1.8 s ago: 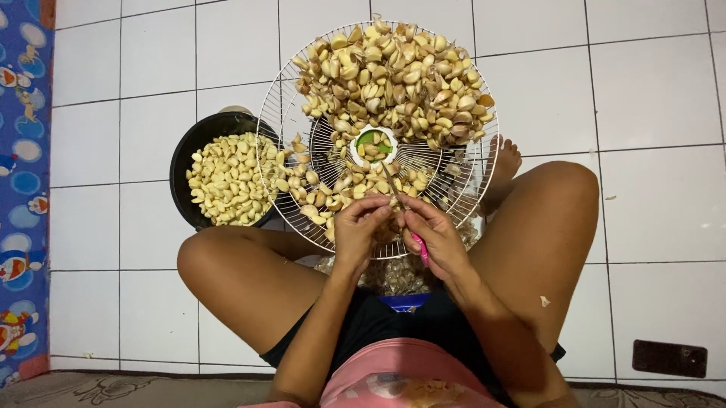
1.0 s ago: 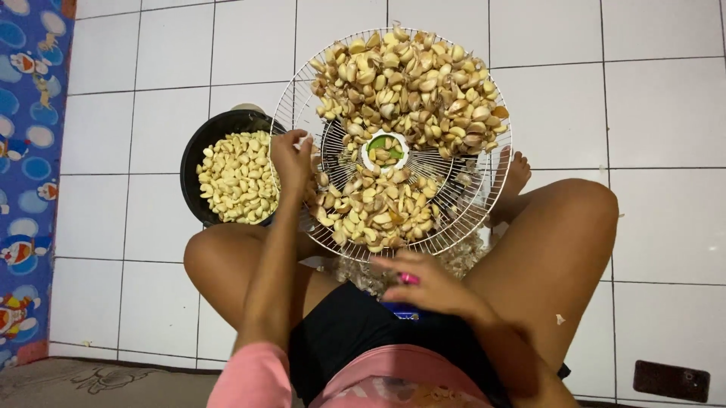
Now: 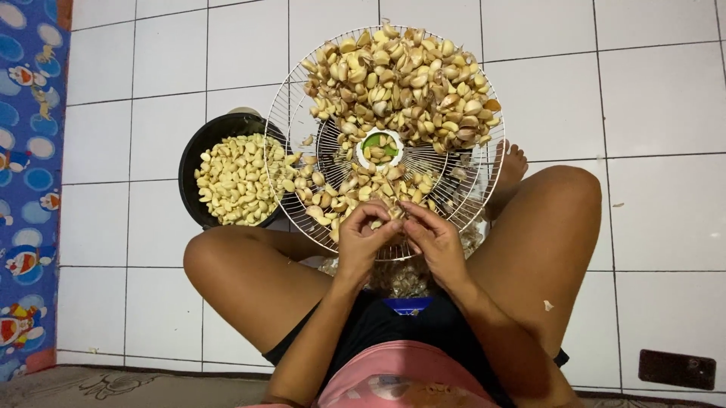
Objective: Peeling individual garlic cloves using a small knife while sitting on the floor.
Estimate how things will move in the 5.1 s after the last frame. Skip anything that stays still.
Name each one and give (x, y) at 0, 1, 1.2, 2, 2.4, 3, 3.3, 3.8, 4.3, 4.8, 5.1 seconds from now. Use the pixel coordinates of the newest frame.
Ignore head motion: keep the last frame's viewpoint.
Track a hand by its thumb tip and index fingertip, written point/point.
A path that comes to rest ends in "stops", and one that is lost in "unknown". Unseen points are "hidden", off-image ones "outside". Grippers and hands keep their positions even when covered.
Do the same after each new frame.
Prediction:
small knife with pink handle: (400, 215) (450, 197) (438, 210) (396, 261) (375, 286) (393, 216) (394, 217) (404, 223) (429, 210) (405, 234) (405, 236)
garlic clove: (395, 213) (392, 211) (394, 212) (375, 201) hidden hidden hidden hidden hidden hidden hidden
garlic clove: hidden hidden hidden hidden hidden (379, 226) (380, 230) (384, 219) stops
left hand: (402, 223)/(388, 219) (385, 210)/(391, 201) (385, 210)/(389, 205) (373, 201)/(373, 181) (311, 144)/(306, 140) (378, 212)/(382, 204) (378, 214)/(382, 210) (380, 205)/(380, 198) (390, 216)/(387, 207) stops
right hand: (410, 225)/(404, 203) (454, 196)/(445, 189) (408, 227)/(404, 202) (417, 228)/(411, 204) (370, 301)/(372, 300) (401, 229)/(398, 198) (394, 235)/(396, 205) (410, 224)/(396, 211) (436, 204)/(424, 197) (402, 230)/(395, 206) (401, 231)/(395, 208)

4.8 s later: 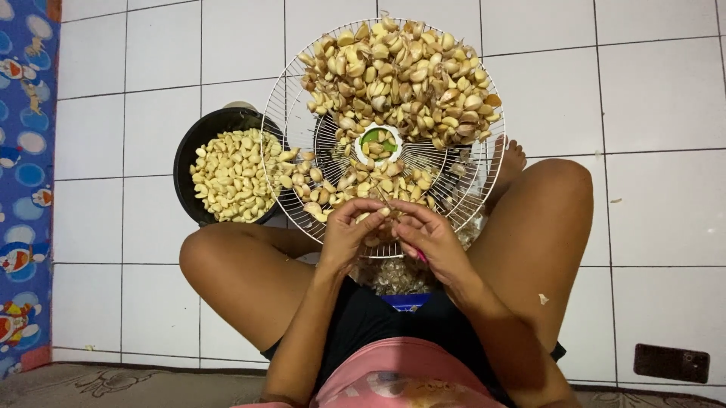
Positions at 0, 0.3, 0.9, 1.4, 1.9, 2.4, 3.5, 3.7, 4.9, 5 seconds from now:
small knife with pink handle: (402, 230) (402, 231) (390, 257) (380, 278) (398, 203) (397, 209) (431, 226) (409, 219) (401, 209) (400, 208)
garlic clove: (383, 212) (384, 212) (361, 205) hidden hidden hidden hidden hidden hidden hidden
left hand: (384, 216)/(381, 206) (383, 216)/(381, 206) (352, 178)/(355, 173) (334, 147)/(332, 141) (388, 215)/(386, 202) (389, 222)/(387, 211) (385, 206)/(387, 197) (384, 206)/(385, 199) (388, 199)/(388, 191) (385, 197)/(383, 191)
right hand: (399, 226)/(391, 201) (398, 227)/(391, 204) (414, 211)/(409, 192) (376, 295)/(373, 273) (403, 217)/(400, 194) (399, 220)/(396, 199) (426, 201)/(418, 182) (410, 217)/(402, 197) (412, 210)/(415, 185) (400, 221)/(402, 191)

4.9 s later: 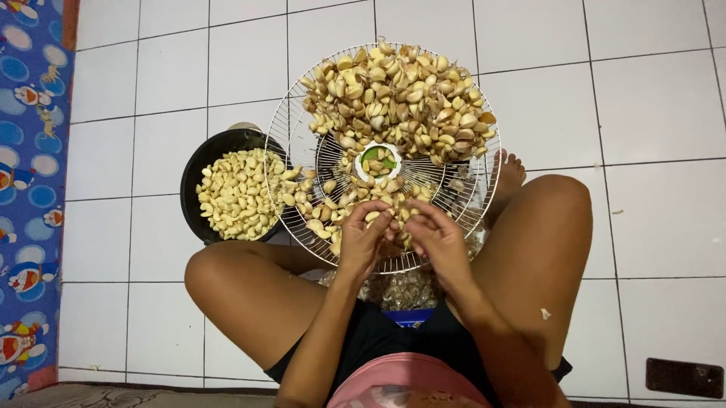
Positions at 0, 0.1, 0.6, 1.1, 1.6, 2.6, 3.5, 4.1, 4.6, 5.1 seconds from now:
small knife with pink handle: (400, 224) (400, 223) (398, 223) (396, 222) (398, 224) (382, 288) (398, 227) (399, 226) (422, 222) (427, 224)
large garlic clove: hidden hidden hidden hidden hidden hidden (383, 223) (386, 229) (398, 225) (390, 230)
left hand: (388, 215)/(387, 206) (384, 212)/(383, 206) (383, 218)/(385, 211) (383, 220)/(383, 215) (380, 212)/(382, 213) (352, 150)/(350, 137) (381, 214)/(383, 212) (383, 217)/(384, 217) (392, 222)/(395, 216) (378, 218)/(380, 215)
right hand: (411, 225)/(413, 201) (399, 236)/(401, 207) (413, 224)/(412, 201) (392, 237)/(393, 211) (398, 236)/(396, 211) (372, 303)/(377, 301) (400, 238)/(398, 206) (398, 239)/(395, 217) (394, 232)/(404, 216) (409, 234)/(404, 224)

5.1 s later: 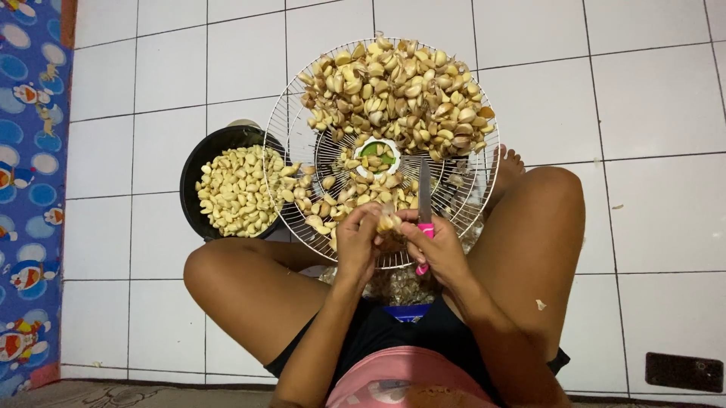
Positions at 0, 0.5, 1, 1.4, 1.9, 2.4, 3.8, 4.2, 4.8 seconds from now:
small knife with pink handle: (425, 216) (415, 222) (390, 224) (407, 210) (401, 220) (405, 211) (411, 220) (407, 221) (409, 225)
large garlic clove: (388, 223) (388, 212) (380, 228) (394, 217) (383, 201) (381, 202) (392, 207) (389, 211) (394, 207)
left hand: (376, 210)/(378, 208) (375, 203)/(380, 206) (376, 205)/(376, 210) (381, 212)/(387, 213) (382, 212)/(384, 208) (385, 213)/(381, 205) (386, 212)/(382, 202) (374, 199)/(384, 192) (386, 206)/(384, 201)
right hand: (407, 226)/(402, 217) (396, 225)/(401, 189) (393, 235)/(389, 214) (409, 219)/(405, 198) (399, 230)/(400, 201) (405, 223)/(401, 197) (416, 217)/(407, 198) (410, 220)/(401, 202) (410, 217)/(402, 199)

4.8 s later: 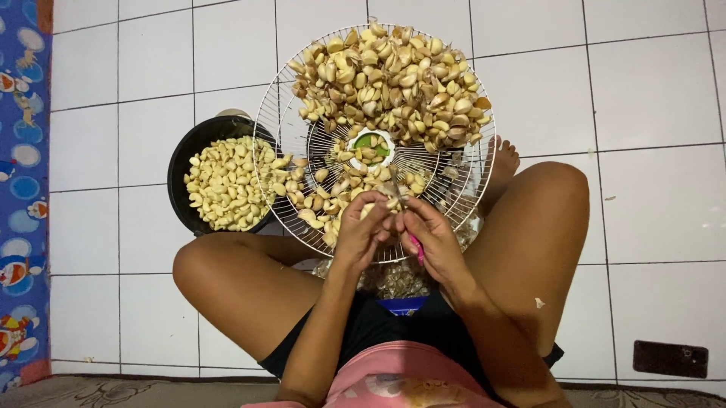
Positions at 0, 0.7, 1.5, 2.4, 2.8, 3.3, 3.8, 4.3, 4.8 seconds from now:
small knife with pink handle: (407, 222) (403, 225) hidden (396, 224) (402, 218) (374, 281) hidden hidden hidden
large garlic clove: (391, 204) (390, 212) (378, 208) (379, 204) (371, 202) hidden hidden hidden hidden
garlic clove: hidden hidden hidden hidden hidden (340, 163) (374, 200) (384, 208) (348, 192)
left hand: (384, 203)/(382, 198) (391, 215)/(385, 202) (375, 210)/(367, 202) (375, 205)/(363, 204) (369, 201)/(362, 189) (349, 162)/(343, 153) (389, 203)/(383, 192) (389, 216)/(386, 205) (335, 182)/(347, 177)
right hand: (409, 214)/(400, 195) (404, 215)/(398, 202) (430, 204)/(432, 184) (399, 221)/(393, 199) (404, 221)/(403, 198) (375, 290)/(377, 281) (400, 217)/(401, 187) (399, 217)/(396, 197) (406, 213)/(406, 188)

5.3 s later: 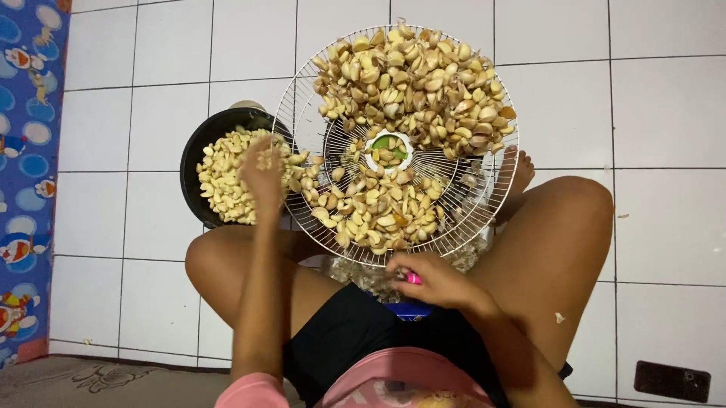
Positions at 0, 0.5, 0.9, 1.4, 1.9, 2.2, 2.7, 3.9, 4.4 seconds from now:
small knife with pink handle: (397, 275) (418, 225) (420, 213) (422, 205) (444, 212) (445, 209) (436, 217) (432, 230) (424, 221)
garlic clove: hidden hidden (405, 209) (412, 206) (416, 213) (421, 213) (408, 217) (414, 209) (414, 209)
left hand: (273, 151)/(271, 136) (394, 163)/(394, 157) (395, 196)/(401, 183) (402, 206)/(406, 196) (407, 206)/(408, 200) (407, 206)/(409, 204) (390, 194)/(394, 194) (409, 209)/(403, 198) (410, 211)/(405, 199)
right hand: (395, 290)/(391, 276) (416, 239)/(415, 207) (418, 221)/(423, 191) (420, 220)/(422, 195) (420, 216)/(426, 207) (429, 209)/(421, 207) (407, 222)/(408, 208) (426, 215)/(426, 187) (427, 217)/(422, 199)

